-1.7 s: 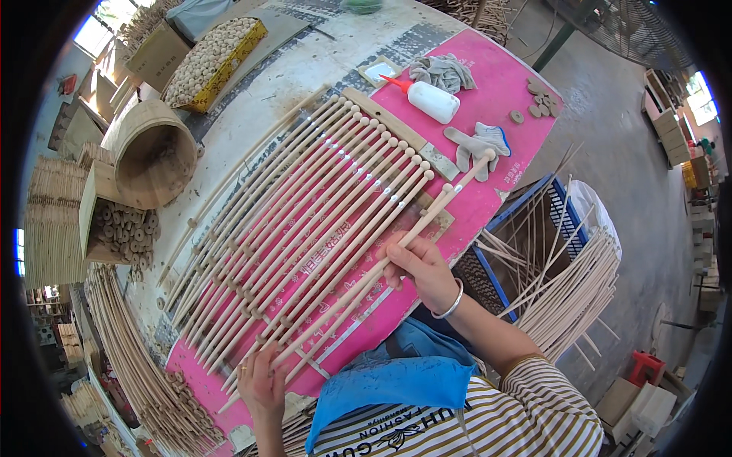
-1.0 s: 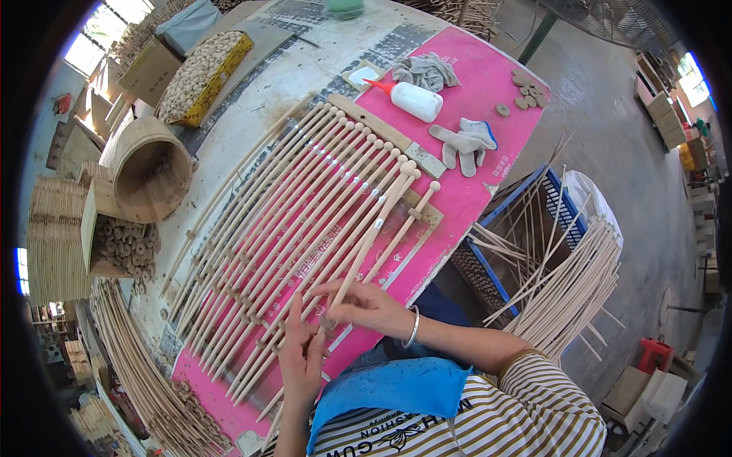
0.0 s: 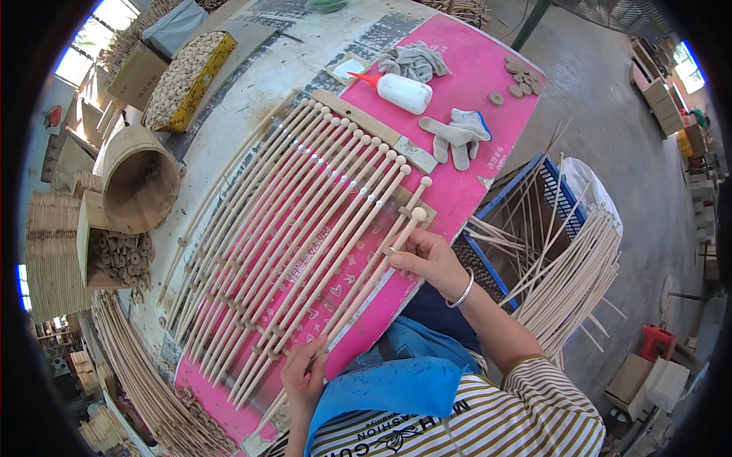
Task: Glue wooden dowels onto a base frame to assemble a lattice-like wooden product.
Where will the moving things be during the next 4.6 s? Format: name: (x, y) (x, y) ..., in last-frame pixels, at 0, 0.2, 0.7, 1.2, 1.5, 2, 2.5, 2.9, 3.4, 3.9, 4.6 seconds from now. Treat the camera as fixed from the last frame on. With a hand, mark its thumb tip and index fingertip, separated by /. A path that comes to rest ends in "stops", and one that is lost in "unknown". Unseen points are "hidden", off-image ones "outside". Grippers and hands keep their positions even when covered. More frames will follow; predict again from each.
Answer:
ball-tipped wooden dowel with ring: (352, 308) (361, 308) (373, 298) (374, 293) (374, 291) (373, 313) stops
ball-tipped wooden dowel with ring: (325, 278) (325, 278) (325, 278) (325, 278) (325, 278) (324, 278) (335, 277) (328, 283) (326, 282) (334, 288) (340, 292)
left hand: (324, 355)/(320, 337) (332, 352)/(330, 335) (356, 334)/(357, 314) (354, 329)/(358, 308) (356, 329)/(359, 307) (301, 322)/(295, 305) (296, 335)/(298, 319) (277, 363)/(254, 342) (304, 339)/(300, 331) (308, 348)/(304, 342) (306, 349)/(302, 343)
right hand: (392, 258)/(383, 247) (406, 257)/(395, 248) (422, 234)/(431, 224) (424, 234)/(428, 225) (424, 231)/(428, 221) (441, 232)/(444, 224) (366, 267)/(356, 264) (385, 206)/(373, 224) (312, 291)/(307, 298) (333, 291)/(323, 281) (370, 246)/(358, 231)

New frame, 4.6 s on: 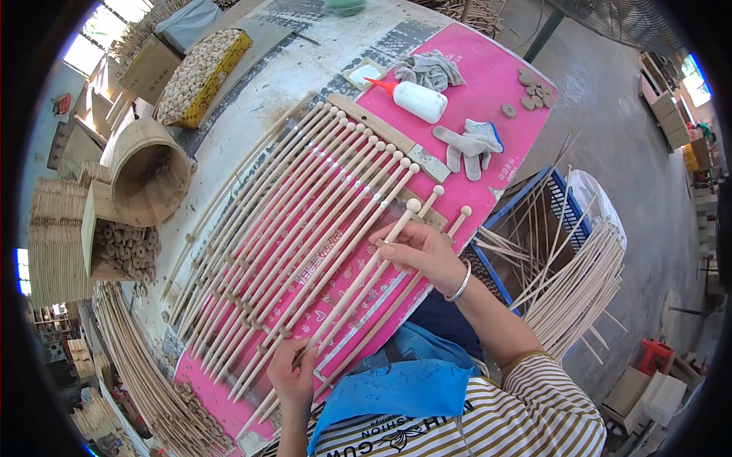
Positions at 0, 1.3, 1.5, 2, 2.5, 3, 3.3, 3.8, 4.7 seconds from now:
ball-tipped wooden dowel with ring: (350, 295) (346, 280) (340, 284) stops
ball-tipped wooden dowel with ring: (321, 274) (321, 274) (329, 278) (341, 282) (350, 266) (347, 289) (349, 290) (355, 291) (332, 268)
left hand: (312, 351)/(308, 344) (337, 302)/(331, 290) (321, 307)/(314, 292) (303, 324)/(302, 307) (286, 359)/(279, 346) (322, 330)/(319, 321) (317, 341)/(314, 334) (318, 339)/(314, 331) (317, 294)/(313, 285)
right hand: (383, 251)/(371, 235) (425, 226)/(425, 224) (431, 229)/(429, 226) (360, 261)/(351, 261) (347, 248)/(343, 264) (329, 317)/(321, 304) (372, 257)/(363, 245) (386, 254)/(379, 239) (376, 261)/(370, 245)

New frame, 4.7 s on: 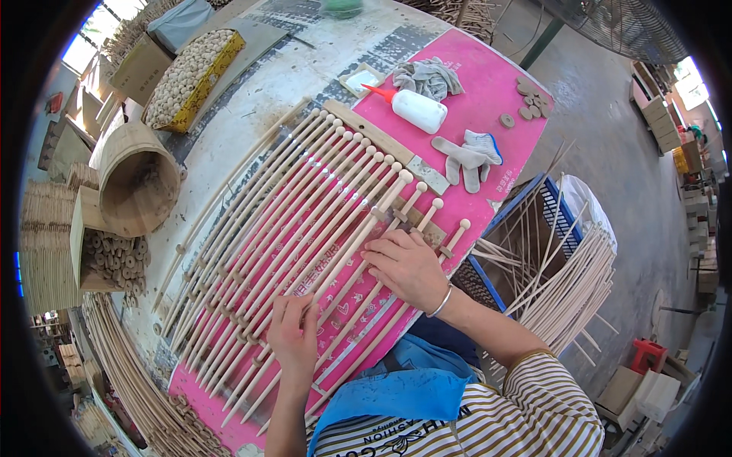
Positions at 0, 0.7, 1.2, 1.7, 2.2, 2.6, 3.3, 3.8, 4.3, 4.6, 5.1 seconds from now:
left hand: (313, 309)/(309, 300) (327, 299)/(321, 290) (323, 302)/(320, 291) (323, 302)/(321, 289) (325, 301)/(326, 283) (323, 302)/(326, 283) (322, 301)/(325, 283) (322, 303)/(326, 284) (332, 308)/(330, 286) (343, 314)/(341, 293) (338, 311)/(337, 292)
right hand: (373, 275)/(367, 258) (389, 265)/(377, 251) (395, 220)/(387, 209) (395, 222)/(385, 209) (419, 204)/(414, 195) (422, 208)/(419, 203) (399, 214)/(386, 206) (401, 211)/(393, 205) (414, 202)/(407, 193) (437, 192)/(435, 184) (412, 227)/(406, 217)

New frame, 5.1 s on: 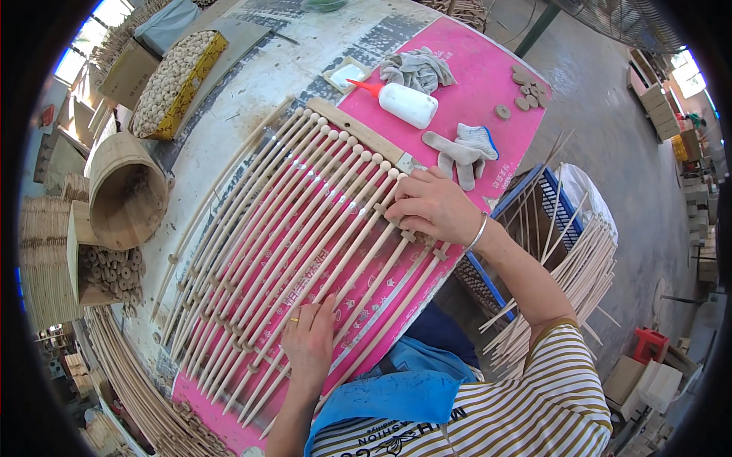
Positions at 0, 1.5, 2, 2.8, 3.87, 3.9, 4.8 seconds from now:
ball-tipped wooden dowel with ring: (382, 332) (382, 332) (382, 332) (371, 311) (359, 324) (364, 319) (364, 319)
ball-tipped wooden dowel with ring: (308, 281) (308, 281) (308, 281) (308, 281) (304, 278) (305, 275) (335, 310)
left hand: (332, 316)/(330, 297) (346, 329)/(345, 307) (346, 328)/(345, 306) (358, 336)/(367, 309) (283, 324)/(281, 304) (280, 327)/(278, 307) (322, 351)/(301, 317)
right hand: (404, 228)/(398, 218) (416, 239)/(406, 228) (416, 234)/(408, 226) (454, 227)/(455, 219) (425, 254)/(421, 243) (414, 260)/(408, 247) (322, 325)/(310, 331)

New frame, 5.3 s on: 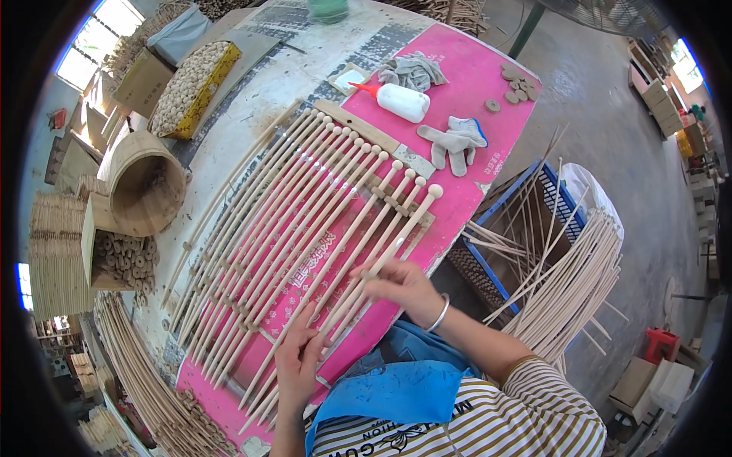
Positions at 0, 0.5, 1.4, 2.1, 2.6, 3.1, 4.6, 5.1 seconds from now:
ball-tipped wooden dowel with ring: (356, 291) (361, 291) (365, 288) (342, 277) hidden hidden (345, 289) (345, 289)
ball-tipped wooden dowel with ring: (297, 264) (297, 264) (297, 264) (297, 264) (306, 253) (315, 242) (321, 281) (321, 289)
left hand: (318, 340)/(318, 319) (316, 345)/(320, 327) (323, 334)/(325, 316) (324, 306)/(324, 288) (287, 308)/(282, 291) (273, 298)/(272, 281) (288, 350)/(285, 339) (288, 355)/(284, 340)
right hand: (366, 291)/(353, 277) (398, 256)/(384, 236) (400, 243)/(400, 236) (426, 222)/(423, 220) (407, 238)/(403, 233) (396, 262)/(389, 257) (319, 284)/(309, 272) (345, 262)/(335, 247)

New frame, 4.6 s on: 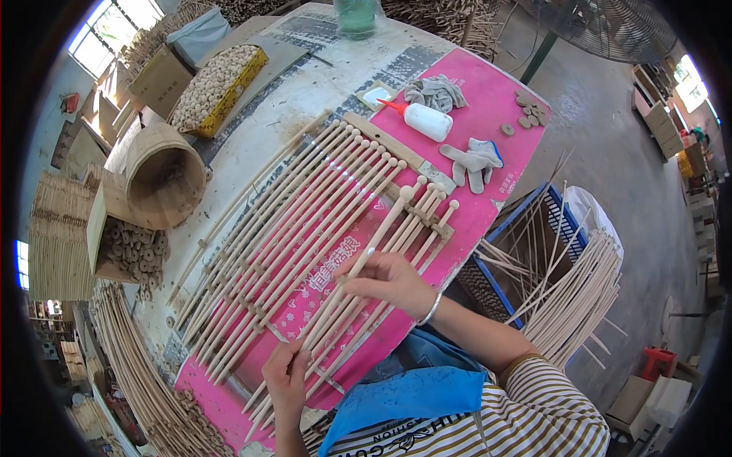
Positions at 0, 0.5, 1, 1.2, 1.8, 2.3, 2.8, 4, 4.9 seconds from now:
ball-tipped wooden dowel with ring: (345, 284) (345, 293) (354, 293) (357, 290) (335, 271) (336, 271) (326, 268) (316, 279) (316, 279)
ball-tipped wooden dowel with ring: (307, 268) (307, 268) (307, 268) (307, 268) (307, 268) (307, 268) (307, 268) (339, 284) (339, 294)
left hand: (305, 353)/(303, 342) (304, 358)/(301, 343) (304, 352)/(302, 336) (304, 347)/(303, 332) (320, 287)/(319, 276) (323, 288)/(319, 276) (302, 288)/(301, 270) (315, 325)/(305, 298) (302, 351)/(299, 333)
right hand: (346, 286)/(335, 275) (375, 265)/(363, 252) (387, 257)/(382, 249) (396, 253)/(395, 249) (436, 225)/(430, 222) (446, 222)/(438, 219) (446, 228)/(438, 225) (323, 287)/(316, 301) (359, 258)/(355, 257)

